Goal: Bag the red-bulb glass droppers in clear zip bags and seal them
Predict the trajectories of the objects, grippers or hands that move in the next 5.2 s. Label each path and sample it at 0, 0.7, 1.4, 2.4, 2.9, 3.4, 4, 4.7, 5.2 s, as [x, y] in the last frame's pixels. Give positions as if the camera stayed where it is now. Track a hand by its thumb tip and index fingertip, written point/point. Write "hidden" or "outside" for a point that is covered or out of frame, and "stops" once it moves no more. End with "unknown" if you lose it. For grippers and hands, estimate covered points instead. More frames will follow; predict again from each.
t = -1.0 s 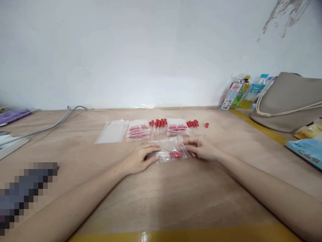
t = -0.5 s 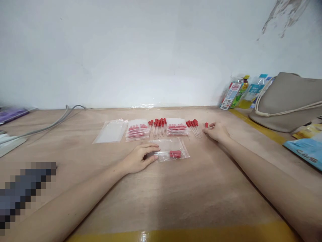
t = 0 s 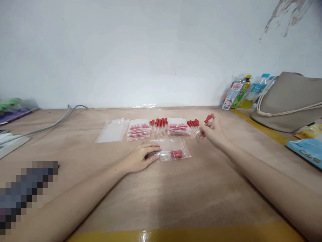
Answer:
red-bulb glass dropper: [203, 124] [180, 143] [169, 149] [169, 149] [169, 149] [169, 149] [169, 149] hidden hidden
red-bulb glass dropper: hidden hidden hidden [198, 126] [200, 126] [199, 130] [198, 135] [187, 141] [170, 147]
left hand: [158, 157]/[163, 150] [159, 156]/[162, 143] [159, 156]/[157, 151] [158, 157]/[156, 153] [159, 157]/[156, 153] [159, 157]/[158, 150] [159, 157]/[160, 147] stops
right hand: [200, 127]/[212, 113] [183, 145]/[184, 141] [192, 132]/[192, 131] [196, 127]/[200, 125] [197, 128]/[200, 126] unknown

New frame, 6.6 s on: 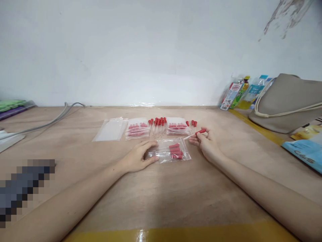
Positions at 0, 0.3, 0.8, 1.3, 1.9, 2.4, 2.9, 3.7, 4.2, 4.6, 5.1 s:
clear zip bag: [170, 150] [169, 150] [169, 150] [168, 149] [169, 150] [176, 143] [180, 125] stops
clear zip bag: hidden hidden hidden hidden hidden hidden hidden [111, 131] [127, 171] [161, 163] [159, 155]
clear zip bag: hidden hidden hidden hidden hidden hidden hidden hidden [111, 153] [118, 146] [118, 146]
red-bulb glass dropper: [194, 134] [181, 141] [171, 143] [167, 143] [168, 145] [173, 136] hidden hidden hidden hidden hidden
red-bulb glass dropper: [195, 128] [195, 128] [195, 128] [195, 128] [195, 128] [195, 128] [196, 127] [198, 125] [204, 125] [194, 140] [191, 143]
red-bulb glass dropper: hidden hidden hidden hidden hidden hidden hidden hidden [191, 127] [195, 129] [203, 131]
red-bulb glass dropper: hidden hidden hidden hidden hidden hidden hidden hidden [195, 128] [201, 128] [210, 132]
left hand: [158, 158]/[159, 146] [157, 158]/[160, 146] [158, 158]/[159, 146] [158, 157]/[160, 146] [158, 157]/[160, 146] [155, 150]/[156, 140] [140, 134]/[139, 131] [112, 139]/[111, 138] [110, 196]/[122, 174] [147, 175]/[160, 163] [147, 163]/[157, 155]
right hand: [195, 133]/[202, 129] [187, 138]/[189, 138] [178, 141]/[176, 143] [179, 140]/[178, 142] [181, 137]/[183, 140] [184, 133]/[181, 132] [186, 124]/[185, 125] [190, 125]/[195, 127] [201, 120]/[203, 121] [197, 136]/[201, 131] [192, 138]/[200, 132]

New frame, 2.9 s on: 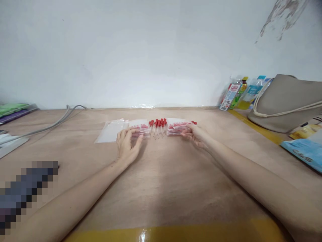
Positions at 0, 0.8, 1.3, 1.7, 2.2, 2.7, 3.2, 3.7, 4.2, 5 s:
clear zip bag: hidden [113, 132] [128, 171] [162, 163] [160, 156] [164, 154] [164, 155] [166, 157] stops
clear zip bag: hidden hidden [113, 154] [120, 147] stops
red-bulb glass dropper: [196, 127] [198, 126] [204, 125] [195, 140] [191, 143] [175, 154] [174, 156] [176, 157] [166, 162] [168, 160]
red-bulb glass dropper: hidden hidden [191, 128] [195, 129] [203, 132] [215, 137] [215, 137] [215, 137] [215, 137] [204, 159]
red-bulb glass dropper: hidden hidden [194, 128] [201, 129] [210, 132] [222, 140] [222, 140] [222, 140] [222, 140] hidden
left hand: [141, 135]/[140, 132] [114, 141]/[113, 139] [113, 197]/[124, 175] [148, 175]/[161, 163] [149, 163]/[157, 156] [160, 165]/[164, 149] [161, 167]/[165, 152] [157, 167]/[163, 154] stops
right hand: [186, 124]/[185, 126] [190, 126]/[195, 128] [201, 120]/[203, 121] [197, 136]/[201, 132] [193, 138]/[200, 132] [183, 153]/[182, 149] [180, 157]/[180, 155] [183, 159]/[184, 156] [181, 159]/[179, 163] [199, 157]/[201, 159]

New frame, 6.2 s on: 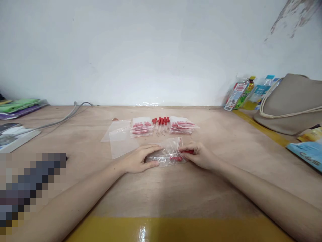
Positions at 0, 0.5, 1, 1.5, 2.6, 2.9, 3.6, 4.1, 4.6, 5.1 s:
red-bulb glass dropper: [182, 151] [174, 153] [169, 155] [169, 156] [169, 156] [169, 156] hidden hidden hidden hidden
red-bulb glass dropper: hidden hidden hidden [222, 164] [189, 152] [182, 149] [170, 149] [171, 149] hidden hidden
red-bulb glass dropper: hidden hidden hidden hidden hidden hidden hidden [196, 134] [205, 138] [203, 140]
left hand: [159, 164]/[165, 148] [159, 164]/[164, 147] [159, 163]/[164, 148] [159, 163]/[165, 149] [159, 163]/[164, 148] [159, 163]/[164, 148] [161, 158]/[165, 145] stops
right hand: [182, 154]/[176, 152] [183, 155]/[181, 153] [186, 149]/[188, 149] [210, 163]/[215, 163] [198, 154]/[198, 153] [186, 149]/[186, 147] [182, 146]/[179, 138] [192, 134]/[195, 137] [201, 138]/[205, 136] [203, 143]/[204, 143]

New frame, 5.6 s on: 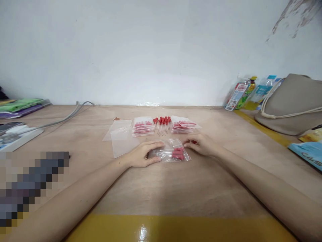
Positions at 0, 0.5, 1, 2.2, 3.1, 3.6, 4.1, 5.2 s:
red-bulb glass dropper: [187, 143] [184, 143] [182, 144] [169, 146] [169, 146] [169, 147] [168, 146] hidden
red-bulb glass dropper: hidden hidden hidden [170, 124] [170, 124] [170, 124] [169, 124] [178, 139]
stack of bagged droppers: [184, 126] [184, 126] [184, 126] [181, 125] [186, 124] [197, 123] stops
right hand: [185, 144]/[182, 147] [185, 145]/[178, 144] [186, 145]/[181, 141] [179, 132]/[178, 122] [180, 127]/[181, 122] [178, 126]/[179, 128] [170, 124]/[170, 123] [184, 138]/[185, 136]

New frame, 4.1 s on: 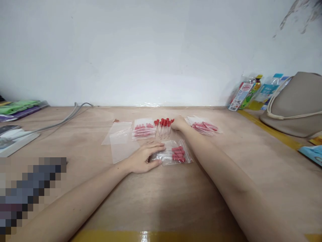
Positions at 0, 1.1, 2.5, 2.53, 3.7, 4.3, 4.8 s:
red-bulb glass dropper: [171, 126] [181, 143] [171, 145] stops
right hand: [172, 126]/[172, 124] [187, 141]/[188, 139] [181, 146]/[181, 145] [182, 145]/[182, 144] [184, 136]/[188, 140] [181, 143]/[184, 143] [182, 143]/[184, 145]

